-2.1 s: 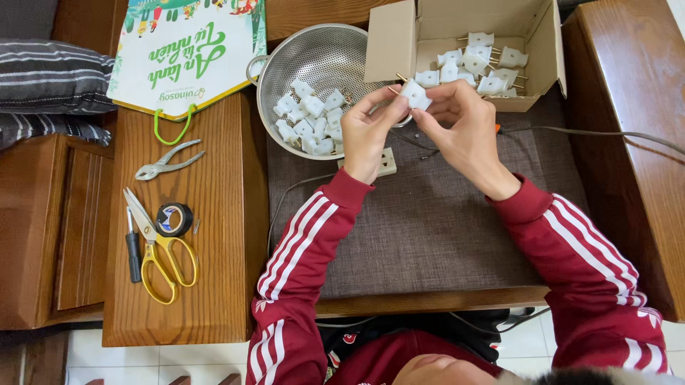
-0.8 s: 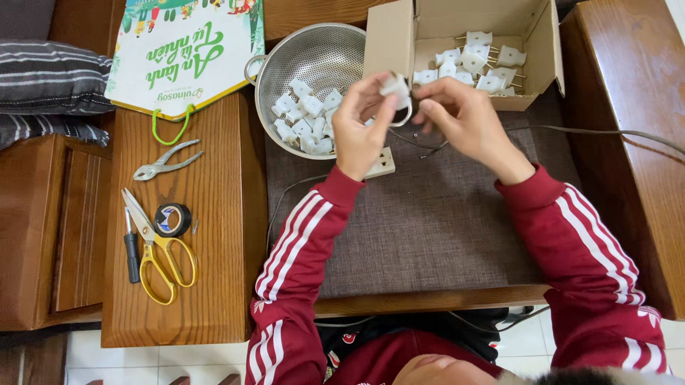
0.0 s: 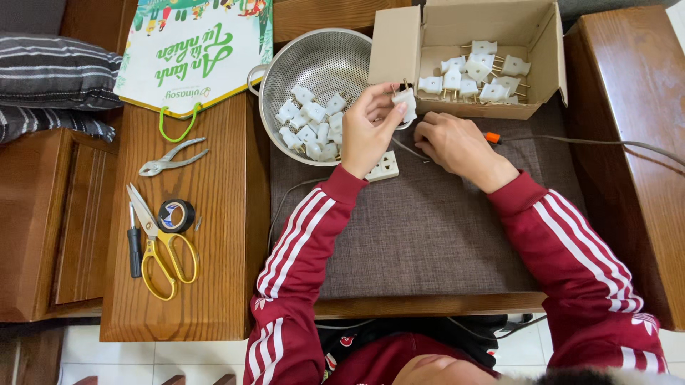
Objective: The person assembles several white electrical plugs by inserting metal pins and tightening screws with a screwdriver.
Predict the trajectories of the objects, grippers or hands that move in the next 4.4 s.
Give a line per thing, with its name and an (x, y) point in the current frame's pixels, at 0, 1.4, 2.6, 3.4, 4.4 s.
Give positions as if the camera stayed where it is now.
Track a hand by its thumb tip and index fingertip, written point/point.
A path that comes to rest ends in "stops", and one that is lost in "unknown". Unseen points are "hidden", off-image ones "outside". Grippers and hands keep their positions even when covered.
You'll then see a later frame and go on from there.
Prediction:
white two-pin plug: (405, 104) (418, 99) (420, 107) (422, 103) (383, 86)
left hand: (404, 103)/(396, 80) (413, 109)/(412, 83) (417, 109)/(415, 83) (431, 120)/(425, 99) (374, 85)/(379, 90)
right hand: (421, 147)/(425, 142) (425, 106)/(427, 106) (430, 105)/(438, 94) (431, 99)/(437, 90) (430, 175)/(424, 164)

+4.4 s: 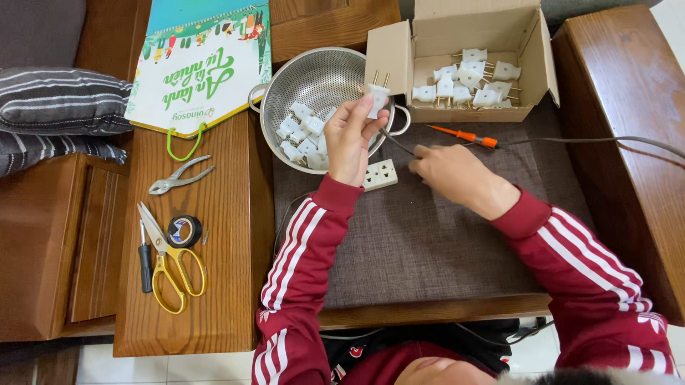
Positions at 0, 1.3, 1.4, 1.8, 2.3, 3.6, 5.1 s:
white two-pin plug: (376, 98) (411, 121) (411, 121) (412, 117) (410, 115) (355, 93) (377, 94)
orange screwdriver: (466, 136) (466, 136) (466, 136) hidden hidden (445, 92) (420, 109)
left hand: (368, 98)/(373, 102) (405, 116)/(409, 125) (405, 118)/(409, 126) (404, 114)/(409, 122) (405, 113)/(407, 117) (347, 95)/(353, 94) (376, 100)/(374, 98)
right hand: (429, 182)/(422, 172) (416, 118)/(414, 113) (417, 118)/(414, 111) (425, 115)/(424, 117) (419, 120)/(416, 120) (454, 98)/(451, 93) (432, 119)/(429, 107)

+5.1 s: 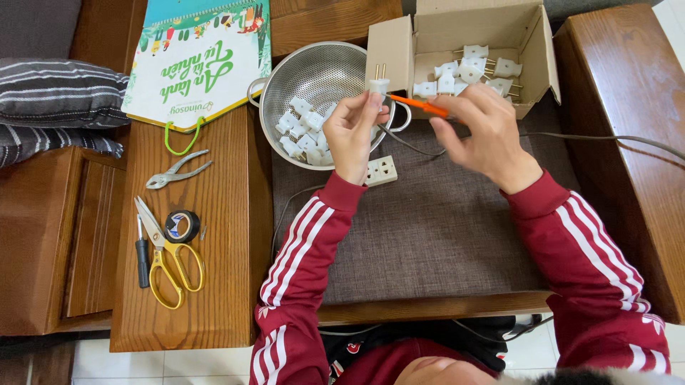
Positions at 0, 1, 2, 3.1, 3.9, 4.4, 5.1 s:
orange screwdriver: (422, 105) (438, 98) (439, 95) (444, 95) (437, 99) (440, 99) (435, 102)
right hand: (433, 115)/(430, 102) (447, 101)/(457, 98) (454, 89)/(447, 92) (453, 92)/(459, 83) (447, 93)/(444, 95) (449, 92)/(448, 88) (448, 92)/(444, 96)

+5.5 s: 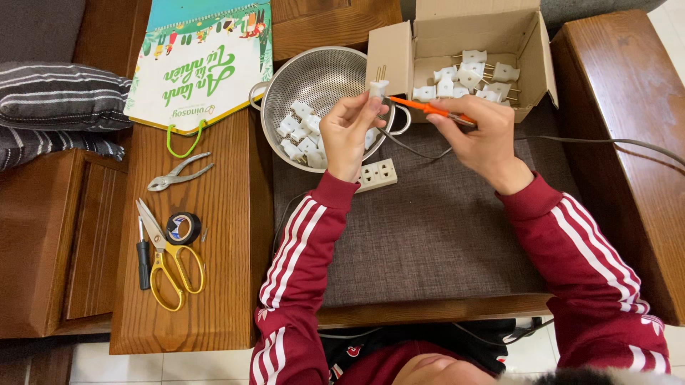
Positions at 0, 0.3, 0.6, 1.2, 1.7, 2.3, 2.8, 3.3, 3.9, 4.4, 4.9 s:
white two-pin plug: (378, 91) (378, 93) (381, 94) (381, 99) (383, 100) (364, 85) (362, 89) (447, 88) (461, 104) stops
orange screwdriver: (430, 109) (431, 110) (434, 108) (430, 110) (429, 109) (451, 95) (430, 141) stops
gray electrical cord: (533, 137) (533, 137) (533, 137) (533, 137) (533, 137) (533, 137) (533, 137) (533, 137) (522, 137) (515, 159) (513, 167)
left hand: (377, 101)/(373, 94) (380, 103)/(375, 94) (382, 109)/(374, 100) (383, 117)/(374, 107) (386, 117)/(375, 106) (360, 93)/(359, 84) (351, 90)/(353, 81) (400, 112)/(403, 96) (353, 121)/(351, 100) (383, 112)/(379, 92) (394, 115)/(394, 106)
right hand: (427, 113)/(428, 104) (430, 112)/(429, 103) (443, 109)/(435, 104) (443, 105)/(436, 110) (443, 99)/(442, 116) (446, 98)/(442, 100) (437, 136)/(431, 126) (444, 99)/(449, 78) (408, 139)/(408, 126) (393, 165)/(384, 148) (392, 174)/(386, 168)

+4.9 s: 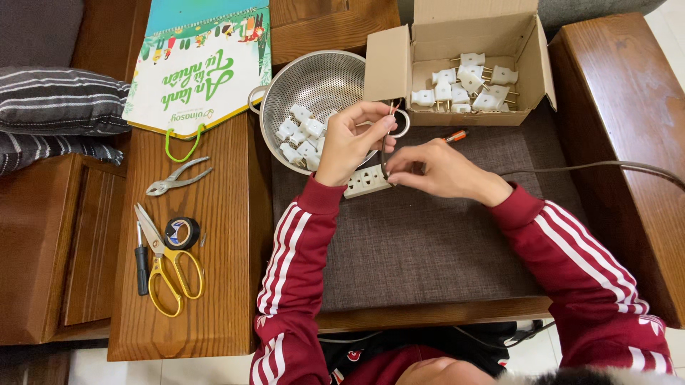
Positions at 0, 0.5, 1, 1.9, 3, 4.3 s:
left hand: (394, 119)/(393, 109) (402, 141)/(403, 132) (402, 135)/(402, 128) stops
right hand: (392, 177)/(385, 171) (411, 132)/(410, 122) (411, 131)/(411, 125) (414, 128)/(411, 131) (416, 126)/(416, 147) (411, 129)/(410, 122)

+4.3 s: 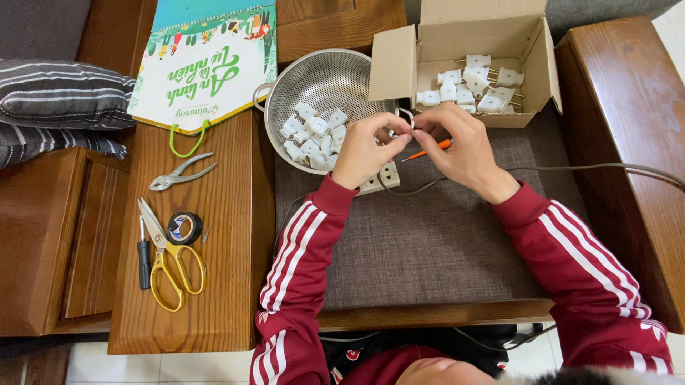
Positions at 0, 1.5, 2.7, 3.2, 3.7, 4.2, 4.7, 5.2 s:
left hand: (408, 137)/(409, 127) (408, 145)/(412, 136) (418, 147)/(415, 136) (415, 147)/(417, 135) (395, 115)/(388, 107) (392, 118)/(380, 95) (394, 123)/(387, 102) (342, 101)/(345, 95)
right hand: (416, 129)/(415, 122) (418, 131)/(417, 132) (422, 126)/(423, 137) (425, 123)/(419, 137) (396, 172)/(395, 171) (406, 187)/(410, 195) (416, 188)/(417, 193) (407, 187)/(409, 192)

